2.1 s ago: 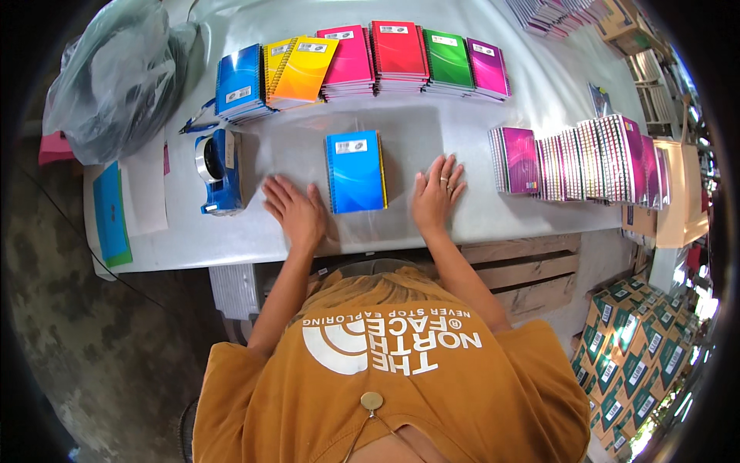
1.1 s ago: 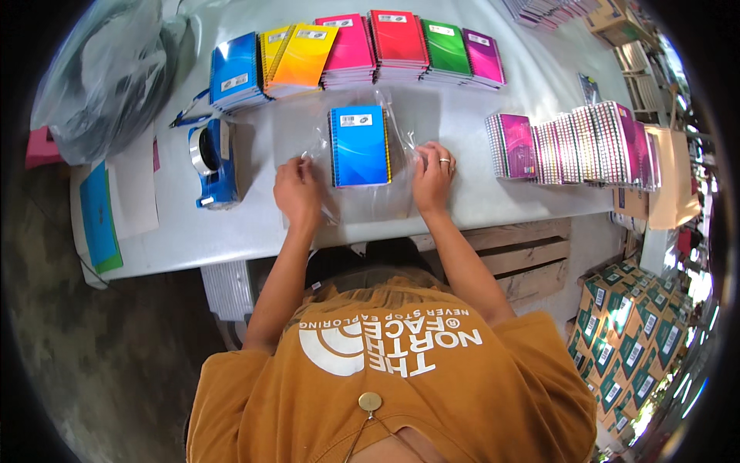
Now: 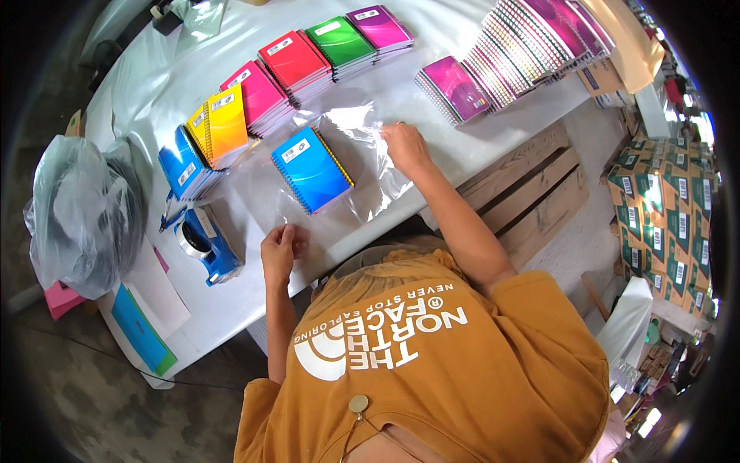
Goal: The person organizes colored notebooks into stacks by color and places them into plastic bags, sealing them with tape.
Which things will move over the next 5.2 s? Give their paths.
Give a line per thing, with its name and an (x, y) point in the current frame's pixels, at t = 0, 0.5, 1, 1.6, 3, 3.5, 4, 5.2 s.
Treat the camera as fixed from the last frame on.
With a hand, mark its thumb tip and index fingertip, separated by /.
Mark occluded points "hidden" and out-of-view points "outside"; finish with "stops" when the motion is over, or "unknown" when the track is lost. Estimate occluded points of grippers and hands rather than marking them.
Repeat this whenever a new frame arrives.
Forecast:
left hand: (291, 224)/(297, 229) (288, 224)/(295, 230) (287, 225)/(297, 230) (280, 221)/(287, 220) (338, 202)/(320, 170) (238, 117)/(225, 117) (321, 193)/(297, 160) (270, 151)/(263, 155)
right hand: (383, 137)/(385, 137) (375, 137)/(374, 135) (363, 135)/(366, 142) (371, 133)/(381, 134) (319, 190)/(334, 191) (320, 195)/(336, 191) (321, 196)/(328, 191) (340, 190)/(299, 166)

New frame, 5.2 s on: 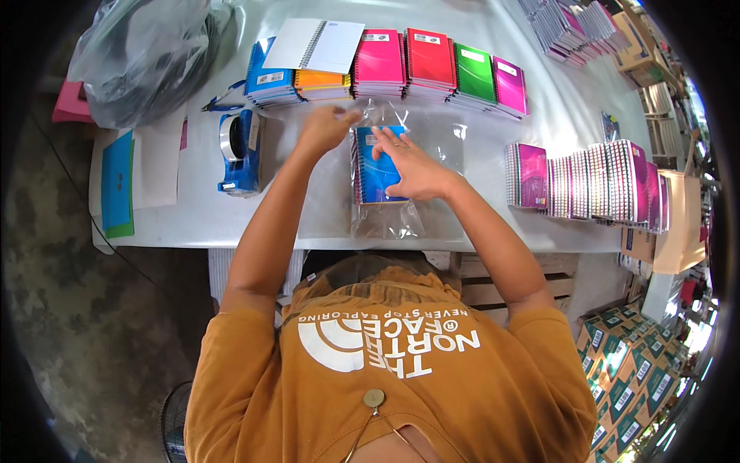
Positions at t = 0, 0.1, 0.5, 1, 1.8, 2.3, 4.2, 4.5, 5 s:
stack of spiral notebooks with blue cover: (380, 166) (381, 165) (379, 164) (381, 165) (381, 165) (369, 166) (362, 147) stops
clear plastic wrapping sheet: (386, 169) (388, 168) (387, 171) (390, 171) (387, 172) (369, 169) (364, 147) (357, 152) (359, 153)
blue tape dispenser: (239, 152) (239, 152) (239, 152) (239, 152) (239, 152) (239, 152) (239, 152) (239, 152) (253, 158)
left hand: (356, 114)/(345, 112) (354, 107)/(345, 110) (374, 230)/(373, 218) (217, 175)/(216, 174) (375, 158)/(364, 170) (338, 144)/(330, 147) (360, 166)/(369, 148) (224, 200)/(202, 177) (238, 183)/(252, 187)
right hand: (390, 189)/(372, 145) (390, 188)/(375, 142) (386, 191)/(373, 138) (382, 196)/(376, 149) (380, 198)/(374, 134) (448, 179)/(455, 148) (371, 161)/(370, 149) (373, 166)/(369, 167) (377, 165)/(374, 165)

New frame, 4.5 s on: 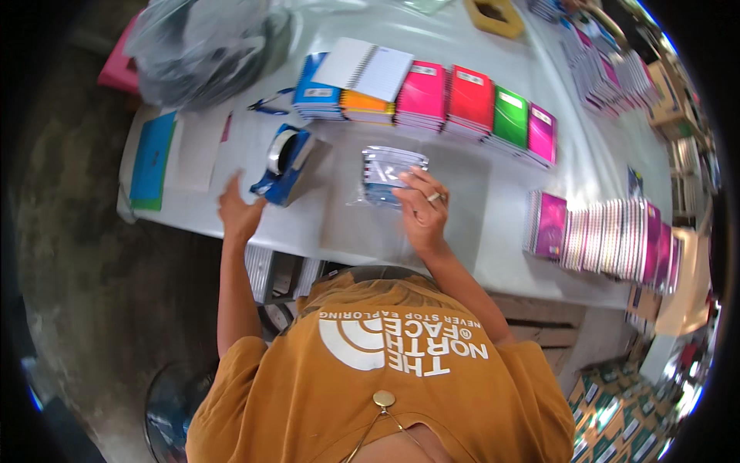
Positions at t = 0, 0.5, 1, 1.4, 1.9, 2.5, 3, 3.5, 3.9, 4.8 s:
stack of spiral notebooks with blue cover: (392, 175) (395, 176) (397, 171) (386, 182) (399, 173) (398, 167) (397, 162) (404, 161) (404, 160) (396, 162)
clear plastic wrapping sheet: (390, 178) (391, 179) (396, 171) (384, 186) (396, 176) (398, 170) (398, 160) (402, 159) (402, 159) (394, 158)
left hand: (256, 199)/(238, 173) (273, 186)/(285, 192) (382, 167)/(392, 192) (372, 204)/(364, 221) (373, 198)/(355, 147) (392, 196)/(373, 142) (380, 136)/(376, 153) (323, 117)/(300, 89) (370, 142)/(374, 126) (333, 117)/(324, 91)
right hand: (402, 194)/(398, 195) (405, 194)/(403, 194) (401, 194)/(400, 195) (392, 200)/(387, 168) (396, 206)/(424, 139) (398, 196)/(414, 144) (409, 142)/(402, 138) (469, 176)/(471, 121) (394, 166)/(414, 136) (402, 151)/(409, 143)

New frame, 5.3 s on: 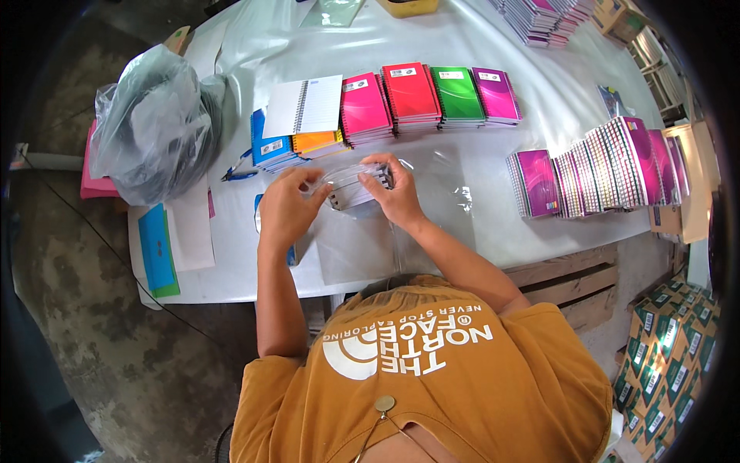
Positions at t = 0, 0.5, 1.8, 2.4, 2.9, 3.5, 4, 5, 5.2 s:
stack of spiral notebooks with blue cover: (356, 189) (356, 190) (355, 187) (358, 185) (354, 185) (361, 187) (360, 186) (357, 191) (422, 181)
clear plastic wrapping sheet: (353, 186) (351, 186) (355, 187) (358, 182) (354, 185) (361, 187) (360, 186) (357, 191) (424, 181)
left hand: (323, 186)/(314, 166) (297, 164)/(283, 155) (380, 221)/(345, 175) (355, 169)/(353, 156) (358, 194)/(366, 172) (264, 250)/(272, 251) (250, 274)/(250, 275) (355, 220)/(337, 183) (412, 203)/(411, 150)
right hand: (360, 177)/(365, 164) (360, 180)/(365, 166) (358, 215)/(360, 177) (365, 206)/(353, 189) (368, 192)/(365, 169) (373, 198)/(370, 201) (372, 199)/(370, 202) (386, 207)/(377, 188) (402, 218)/(397, 199)

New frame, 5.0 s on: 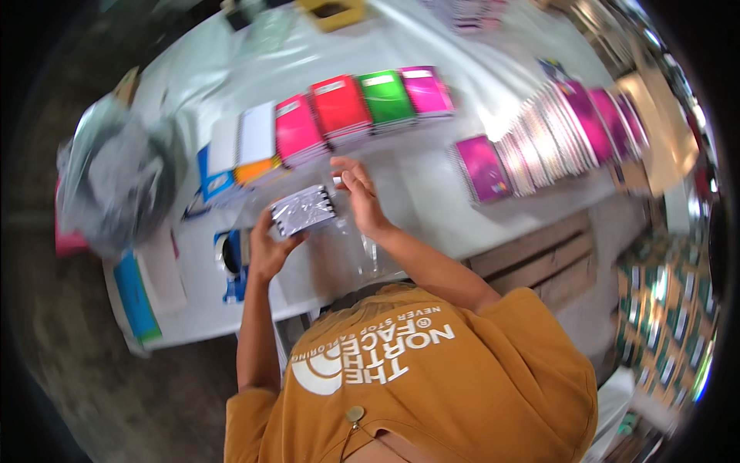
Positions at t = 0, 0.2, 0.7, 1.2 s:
stack of spiral notebooks with blue cover: (304, 211) (354, 192) (490, 167) (490, 167)
clear plastic wrapping sheet: (304, 211) (357, 192) (490, 167) (490, 167)
left hand: (306, 238)/(285, 205) (348, 215)/(338, 165) (453, 198)/(474, 164) (333, 241)/(303, 218)
right hand: (332, 222)/(321, 205) (354, 228)/(347, 211) (347, 232)/(344, 207) (376, 220)/(375, 186)

